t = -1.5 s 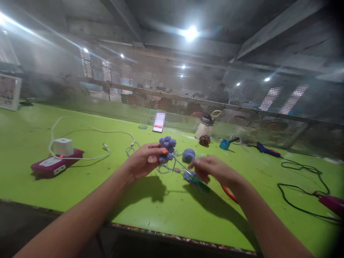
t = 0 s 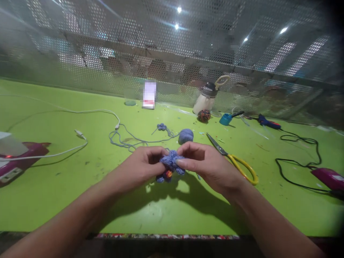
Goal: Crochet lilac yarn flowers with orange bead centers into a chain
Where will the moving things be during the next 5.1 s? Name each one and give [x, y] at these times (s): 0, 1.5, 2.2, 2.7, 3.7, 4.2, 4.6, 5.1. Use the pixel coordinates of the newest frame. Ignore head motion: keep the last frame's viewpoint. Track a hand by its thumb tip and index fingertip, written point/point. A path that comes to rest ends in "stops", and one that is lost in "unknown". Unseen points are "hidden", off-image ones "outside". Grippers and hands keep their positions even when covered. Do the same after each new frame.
lilac crocheted flower chain: [170, 165] [172, 170] [170, 172] [163, 151] [165, 150] [164, 151] stops
left hand: [174, 166]/[174, 168] [179, 161]/[183, 164] [180, 160]/[184, 164] [167, 141]/[172, 147] [166, 144]/[170, 144] [168, 150]/[172, 145] [166, 152]/[170, 147] [166, 147]/[169, 147]
right hand: [176, 165]/[178, 158] [178, 160]/[175, 144] [178, 157]/[175, 143] [178, 147]/[170, 154] [170, 158]/[172, 159] stops

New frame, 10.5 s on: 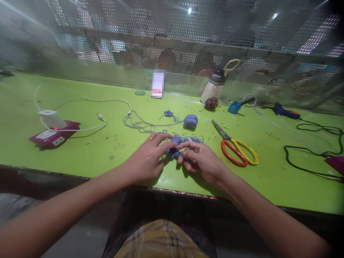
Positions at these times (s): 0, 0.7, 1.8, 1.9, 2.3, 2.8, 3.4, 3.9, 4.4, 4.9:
lilac crocheted flower chain: [174, 149] [177, 154] [165, 138] [165, 138] [163, 138] [162, 135] [160, 136] [161, 136] [163, 139] [165, 142]
left hand: [164, 156]/[175, 144] [174, 148]/[172, 153] [168, 133]/[169, 134] [168, 131]/[167, 132] [165, 132]/[165, 131] [166, 136]/[161, 128] [166, 141]/[159, 129] [165, 139]/[159, 130] [167, 142]/[159, 131] [168, 146]/[157, 131]
right hand: [179, 152]/[179, 148] [182, 161]/[182, 157] [185, 150]/[184, 142] [184, 151]/[184, 142] [184, 158]/[179, 164] [180, 152]/[174, 147] [177, 159]/[174, 158] [179, 159]/[173, 158] [176, 153]/[173, 154] [173, 150]/[175, 153]

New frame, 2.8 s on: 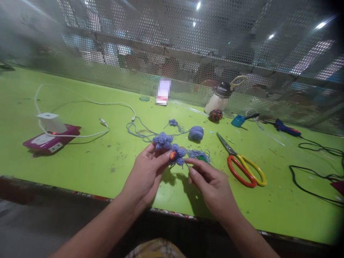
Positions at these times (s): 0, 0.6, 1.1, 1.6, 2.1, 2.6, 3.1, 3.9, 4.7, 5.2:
lilac crocheted flower chain: [170, 149] [168, 150] [169, 149] [171, 153] [173, 157] [174, 163] [179, 162] [173, 157] [170, 161] [170, 157]
left hand: [177, 153]/[170, 142] [177, 158]/[169, 143] [174, 155]/[168, 143] [175, 157]/[167, 144] [177, 162]/[164, 143] [170, 169]/[163, 150] [178, 165]/[188, 161] [180, 149]/[181, 150] [178, 148]/[177, 149] [176, 146]/[175, 148]
right hand: [189, 170]/[182, 163] [186, 176]/[180, 174] [187, 177]/[180, 174] [185, 171]/[180, 169] [182, 168]/[182, 169] [182, 164]/[185, 168] [181, 159]/[184, 166] [181, 172]/[181, 183] [182, 165]/[178, 168] [180, 199]/[180, 205]

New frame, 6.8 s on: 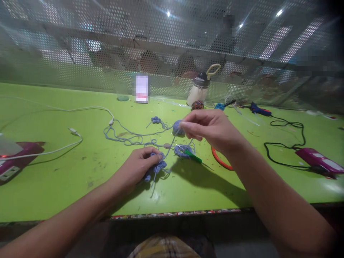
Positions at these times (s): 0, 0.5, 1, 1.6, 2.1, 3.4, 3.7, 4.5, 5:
green-handled crochet hook: [195, 158] [195, 158] [190, 148] [205, 138] [180, 160] [181, 161] [181, 160] [186, 159] [176, 161]
left hand: [167, 156]/[163, 161] [169, 162]/[167, 165] [168, 163]/[168, 167] [167, 162]/[169, 161] [169, 162]/[170, 161] [170, 161]/[171, 161] [170, 161]/[169, 160] [169, 164]/[170, 161] [168, 161]/[168, 161]
right hand: [181, 126]/[184, 130] [178, 129]/[174, 127] [192, 150]/[191, 151] [200, 141]/[190, 137] [197, 161]/[185, 163] [196, 163]/[185, 164] [196, 160]/[188, 163] [194, 160]/[184, 162] [187, 164]/[180, 167]

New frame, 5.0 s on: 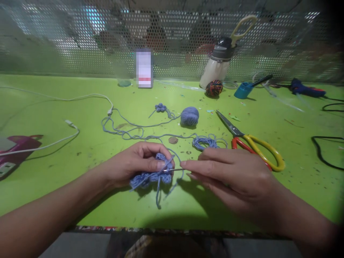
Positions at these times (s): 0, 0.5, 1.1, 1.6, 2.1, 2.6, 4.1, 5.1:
lilac crocheted flower chain: [155, 173] [157, 170] [155, 171] [154, 172] [155, 171] [155, 169] [154, 172] [147, 172]
green-handled crochet hook: [181, 169] [184, 169] [186, 163] [189, 158] [185, 163] [186, 162] [186, 168] [189, 163]
left hand: [169, 168]/[171, 164] [170, 166]/[169, 160] [169, 164]/[169, 160] [169, 162]/[168, 160] [171, 163]/[169, 161] [171, 162]/[169, 157] [171, 155]/[175, 155] [166, 151]/[164, 160]
right hand: [197, 173]/[187, 177] [206, 173]/[186, 167] [205, 166]/[190, 160] [205, 167]/[192, 163] [208, 168]/[193, 168] [209, 170]/[193, 168] [183, 157]/[187, 181] [194, 170]/[181, 160]

